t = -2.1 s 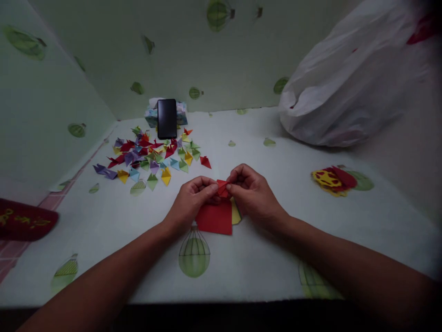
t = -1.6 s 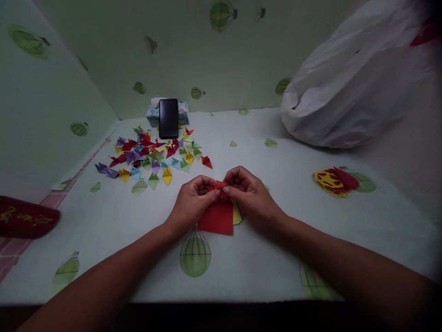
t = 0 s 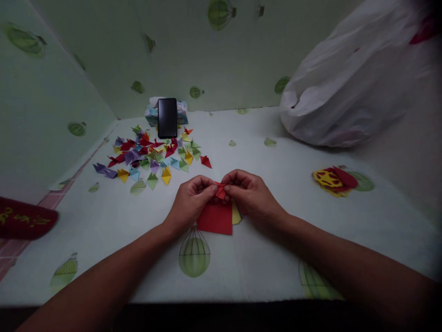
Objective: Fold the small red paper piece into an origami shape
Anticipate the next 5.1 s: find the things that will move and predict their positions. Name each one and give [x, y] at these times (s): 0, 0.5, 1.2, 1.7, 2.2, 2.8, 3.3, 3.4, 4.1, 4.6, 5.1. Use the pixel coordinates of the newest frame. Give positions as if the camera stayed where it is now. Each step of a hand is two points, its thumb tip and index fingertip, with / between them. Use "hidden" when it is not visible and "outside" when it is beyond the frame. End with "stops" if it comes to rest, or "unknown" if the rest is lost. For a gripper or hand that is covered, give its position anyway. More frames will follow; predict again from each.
left hand: [221, 185]/[217, 189] [222, 186]/[218, 193] [222, 188]/[219, 195] [223, 187]/[218, 195] [223, 186]/[219, 193] [224, 189]/[216, 185] [226, 192]/[220, 185] [226, 193]/[220, 186] [220, 185]/[219, 187] stops

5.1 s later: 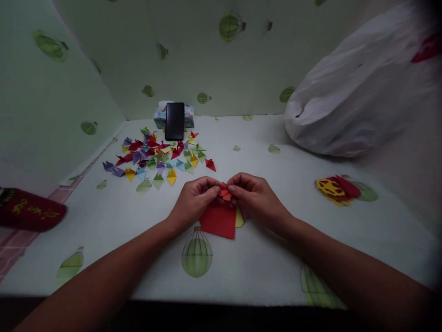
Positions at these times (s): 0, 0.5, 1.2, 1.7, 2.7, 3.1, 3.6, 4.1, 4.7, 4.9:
right hand: [225, 187]/[229, 189] [227, 187]/[231, 191] [224, 190]/[227, 196] [226, 190]/[231, 197] [225, 191]/[232, 201] [226, 187]/[227, 189] [226, 193]/[227, 198] [229, 191]/[230, 197] stops

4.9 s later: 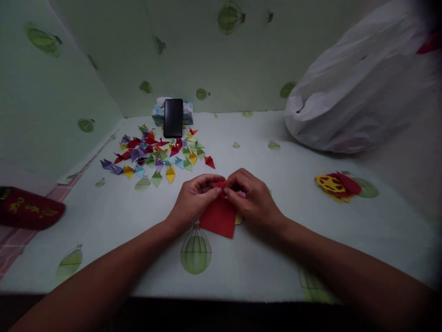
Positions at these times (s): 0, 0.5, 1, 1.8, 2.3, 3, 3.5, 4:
left hand: [225, 189]/[224, 181] [220, 187]/[218, 179] [221, 189]/[220, 179] [220, 186]/[218, 180] [227, 188]/[222, 187] [224, 186]/[218, 190] stops
right hand: [228, 189]/[229, 195] [224, 186]/[227, 184] [222, 191]/[225, 183] [226, 186]/[228, 182] [227, 188]/[229, 178] [222, 187]/[228, 192] stops

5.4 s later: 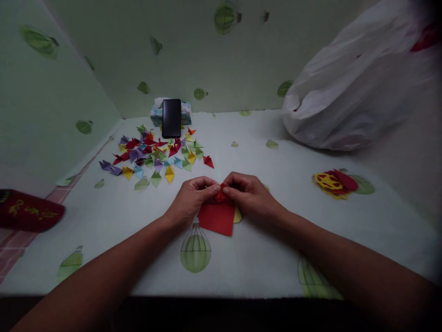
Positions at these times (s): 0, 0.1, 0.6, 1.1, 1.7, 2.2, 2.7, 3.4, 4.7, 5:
small red folded origami paper: [220, 195] [220, 195] [223, 192] [222, 192] [222, 192] [219, 185] [222, 186] stops
left hand: [223, 186]/[218, 190] [223, 186]/[218, 190] [223, 186]/[220, 191] [225, 187]/[219, 191] [223, 184]/[219, 191] [217, 179]/[215, 186] [221, 183]/[219, 187] [221, 183]/[217, 187] [218, 183]/[215, 188] [220, 183]/[215, 181]

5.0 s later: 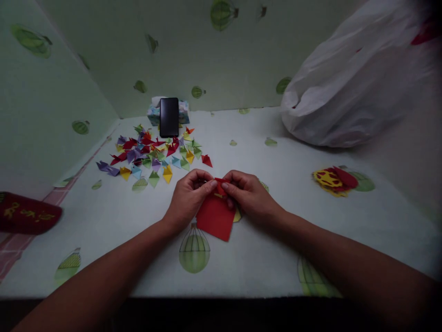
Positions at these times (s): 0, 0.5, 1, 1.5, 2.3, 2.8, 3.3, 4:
right hand: [220, 185]/[225, 191] [219, 187]/[223, 183] [223, 185]/[227, 189] [227, 185]/[228, 189] [224, 184]/[227, 188] [221, 185]/[221, 183] [222, 186]/[225, 183] [224, 181]/[227, 180]

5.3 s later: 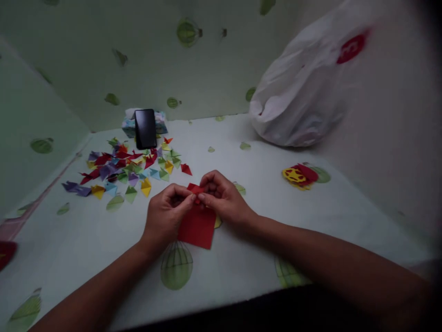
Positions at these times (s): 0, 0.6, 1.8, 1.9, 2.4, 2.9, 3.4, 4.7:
left hand: [198, 195]/[193, 198] [196, 195]/[185, 186] [194, 193]/[190, 192] [194, 193]/[189, 191] [194, 193]/[189, 192] [192, 191]/[188, 189] [194, 189]/[191, 187] [195, 196]/[190, 193]
right hand: [197, 197]/[204, 188] [199, 195]/[205, 188] [199, 190]/[198, 190] [199, 190]/[198, 190] [196, 196]/[199, 189] [199, 194]/[205, 185] [200, 193]/[205, 186] [198, 196]/[199, 195]

